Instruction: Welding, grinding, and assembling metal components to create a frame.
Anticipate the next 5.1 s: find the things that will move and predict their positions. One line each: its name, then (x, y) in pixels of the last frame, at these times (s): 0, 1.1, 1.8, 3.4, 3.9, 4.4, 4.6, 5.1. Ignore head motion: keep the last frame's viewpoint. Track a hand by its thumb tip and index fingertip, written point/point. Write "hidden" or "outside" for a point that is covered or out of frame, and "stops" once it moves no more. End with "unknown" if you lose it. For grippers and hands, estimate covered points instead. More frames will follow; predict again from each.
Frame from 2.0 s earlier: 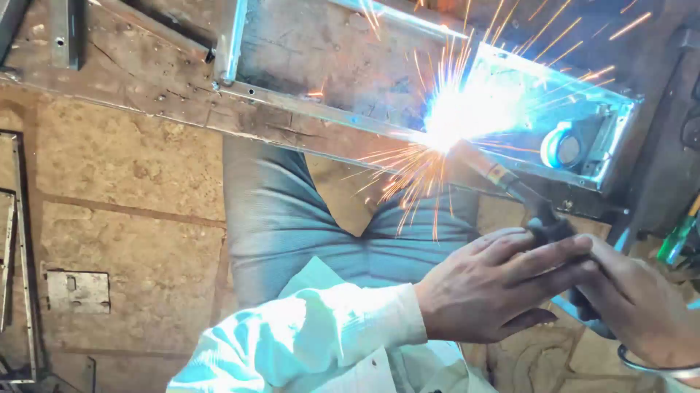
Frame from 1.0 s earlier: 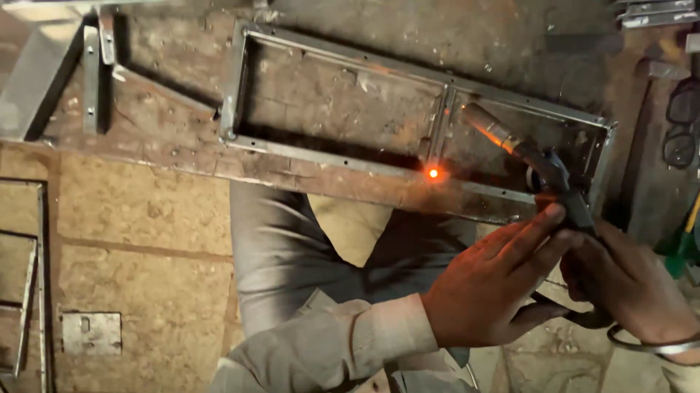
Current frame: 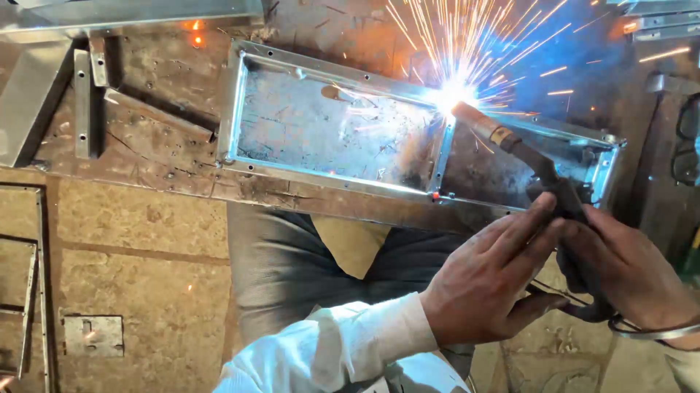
black welding torch: (550, 177) (547, 179) (591, 193) hidden hidden hidden (688, 376) hidden
rectangular metal frame with crossbar: (421, 142) (421, 142) (421, 142) (495, 186) (476, 145) (477, 173) (472, 168) (423, 139)
left hand: (562, 303)/(553, 224) (560, 304)/(552, 227) (548, 312)/(548, 237) (302, 179)/(250, 169) (284, 135)/(246, 122) (249, 133)/(210, 107) (268, 121)/(223, 95) (248, 105)/(216, 85)
right hand: (564, 223)/(556, 219) (569, 231)/(561, 233) (594, 240)/(578, 240) (616, 179)/(627, 180) (597, 140)/(605, 132) unknown

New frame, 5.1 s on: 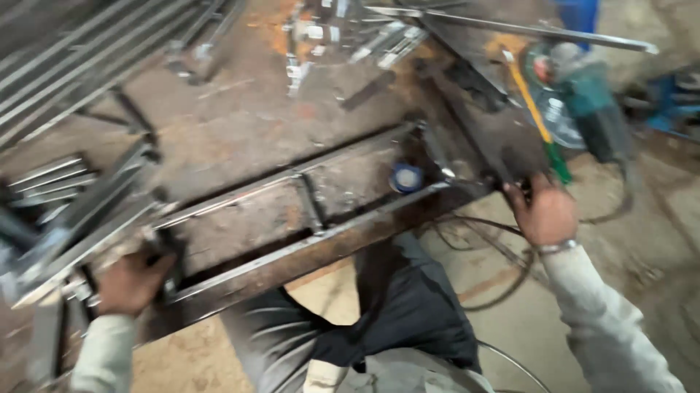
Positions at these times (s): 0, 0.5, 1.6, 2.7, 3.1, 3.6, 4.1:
rectangular metal frame with crossbar: (306, 207) (295, 222) (297, 216) (328, 210) (328, 210) (297, 186) (306, 175)
long yellow screwdriver with green handle: (535, 115) (535, 115) (535, 115) (535, 115) (446, 187) (326, 284) (305, 299)
left hand: (174, 256)/(158, 256) (171, 261)/(148, 262) (172, 264)/(151, 273) (193, 331)/(199, 334) (231, 332)/(226, 344) (126, 251)/(123, 260) (152, 223)/(136, 226)
right hand: (502, 189)/(524, 187) (236, 302)/(229, 269) (223, 296)/(231, 280) (546, 199)/(564, 191) (446, 157)/(456, 140) (392, 312)/(386, 289) (362, 320)/(355, 305)

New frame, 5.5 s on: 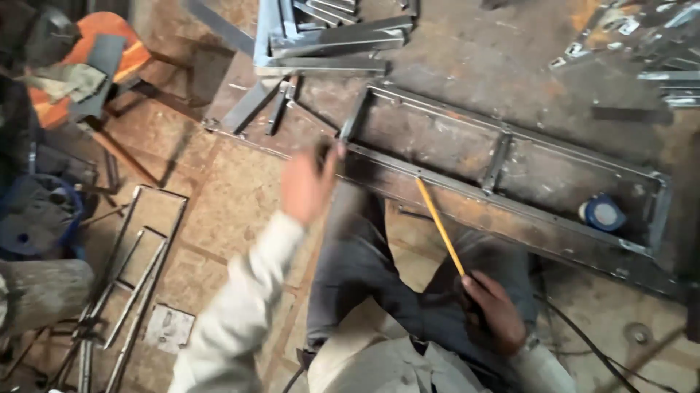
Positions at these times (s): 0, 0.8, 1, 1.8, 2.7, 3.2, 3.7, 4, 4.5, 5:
rectangular metal frame with crossbar: (499, 164) (501, 154) (509, 153) (527, 148) (525, 137) (533, 16) (510, 31) (510, 31) (503, 41) (508, 47)
long yellow screwdriver with green handle: (443, 235) outside outside outside stops
L-shaped square steel tube: (312, 67) (312, 67) (312, 67) (312, 67) (312, 67) (312, 67) (312, 67) (312, 67) (312, 67) (335, 74)
L-shaped square steel tube: hidden hidden hidden hidden hidden hidden (313, 54) (319, 54) (328, 55) (336, 55)
left hand: (346, 153)/(334, 153) (368, 103)/(342, 99) (375, 103)/(344, 98) (377, 86)/(355, 84) (260, 95)/(261, 80) outside (248, 59)/(226, 44) (340, 74)/(327, 41) (337, 71)/(327, 34) (333, 97)/(330, 36)
right hand: (467, 276)/(464, 285) (698, 359)/outside outside (679, 193)/outside outside (680, 64)/(691, 54) unknown

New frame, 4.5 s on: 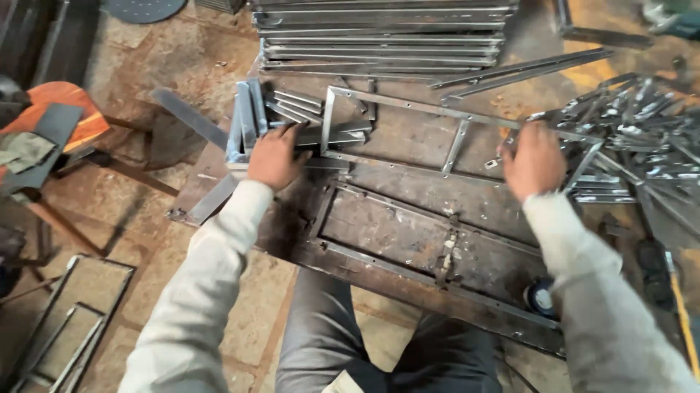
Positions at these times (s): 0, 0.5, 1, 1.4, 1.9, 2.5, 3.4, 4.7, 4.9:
rectangular metal frame with crossbar: (457, 145) (460, 143) (471, 159) (492, 142) (457, 138) (457, 129) stops
blue tape measure: (539, 296) (539, 296) (539, 296) (539, 296) (539, 296) (539, 296) (555, 296) (563, 310) (563, 310)
L-shaped square steel tube: (301, 135) (299, 133) (286, 150) (293, 115) (305, 189) (339, 190) (346, 199) (392, 248) (389, 245)
L-shaped square steel tube: (312, 163) (307, 163) (296, 157) (293, 133) (297, 210) (327, 204) (266, 201) stops
L-shaped square steel tube: (300, 142) (307, 141) (299, 150) (302, 106) (316, 178) (346, 179) (322, 186) stops
left hand: (308, 155)/(299, 122) (302, 177)/(301, 122) (291, 170)/(290, 133) (294, 150)/(272, 116) (295, 223)/(283, 185) (324, 210)/(321, 173) unknown
right hand: (498, 149)/(521, 129) (482, 131)/(505, 122) (522, 146)/(541, 134) (540, 136)/(554, 133) (493, 132)/(519, 123) (487, 263)/(524, 234) (559, 321)/(557, 299) (475, 337)/(474, 318) (468, 331)/(465, 315)

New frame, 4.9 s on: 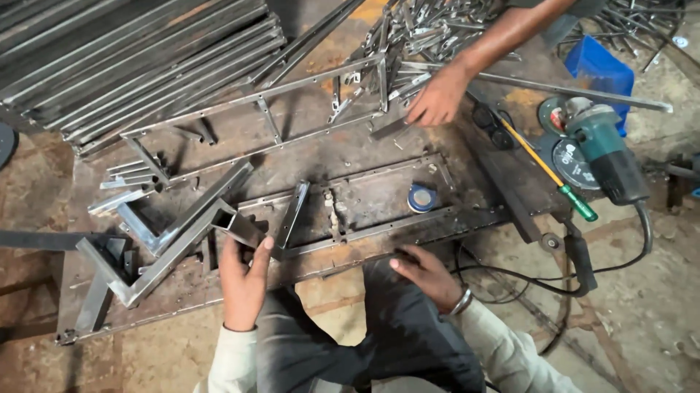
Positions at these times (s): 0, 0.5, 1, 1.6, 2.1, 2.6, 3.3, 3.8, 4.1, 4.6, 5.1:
blue tape measure: (422, 198) (422, 198) (422, 198) (422, 198) (422, 198) (422, 198) (422, 198) (422, 198) (422, 198) (411, 182) (384, 280)
flat steel strip: hidden hidden hidden (435, 99) (335, 220) (356, 238) (249, 211) (245, 233) (255, 229) (271, 223) (271, 223)
left hand: (269, 240)/(256, 224) (270, 256)/(228, 230) (227, 322)/(188, 309) (238, 316)/(209, 298) (325, 270)/(326, 274) (317, 296)/(296, 292) (194, 271)/(176, 232) (219, 253)/(202, 236) (240, 244)/(234, 220) (310, 298)/(316, 300) (314, 292)/(319, 296)
right hand: (394, 264)/(391, 253) (426, 161)/(431, 152) (424, 139)/(410, 123) (458, 72)/(469, 51) (330, 233)/(329, 213) (358, 228)/(350, 219) (267, 225)/(244, 192) (353, 198)/(347, 173) (436, 209)/(440, 193) (409, 196)/(410, 177) (383, 285)/(380, 264)

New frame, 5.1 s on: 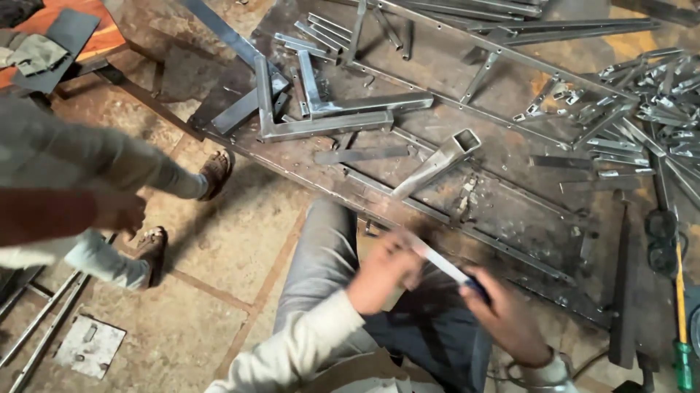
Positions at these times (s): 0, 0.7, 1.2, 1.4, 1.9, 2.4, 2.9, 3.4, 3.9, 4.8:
blue tape measure: (477, 288) (550, 314) (646, 365) (603, 343) (555, 326) (583, 333) (581, 341) (569, 344) (561, 333) (593, 243)
L-shaped square steel tube: (421, 177) (421, 177) (444, 201) (431, 202) (412, 204) (291, 150) (291, 161) (293, 168) (312, 160) (412, 199)
left hand: (421, 251)/(417, 256) (390, 179)/(448, 207) (466, 224)/(465, 219) (427, 232)/(459, 231) (402, 251)/(451, 241) (290, 183)/(363, 187) (296, 200)/(369, 199) (297, 205)/(373, 208) (320, 195)/(386, 196) (385, 190)/(415, 208)
right hand: (465, 289)/(470, 269) (560, 315)/(549, 293) (638, 349)/(636, 352) (600, 335)/(606, 333) (538, 310)/(547, 304) (562, 314)/(574, 317) (557, 323)/(561, 323) (549, 328)/(554, 335) (540, 323)/(546, 321) (535, 249)/(568, 245)

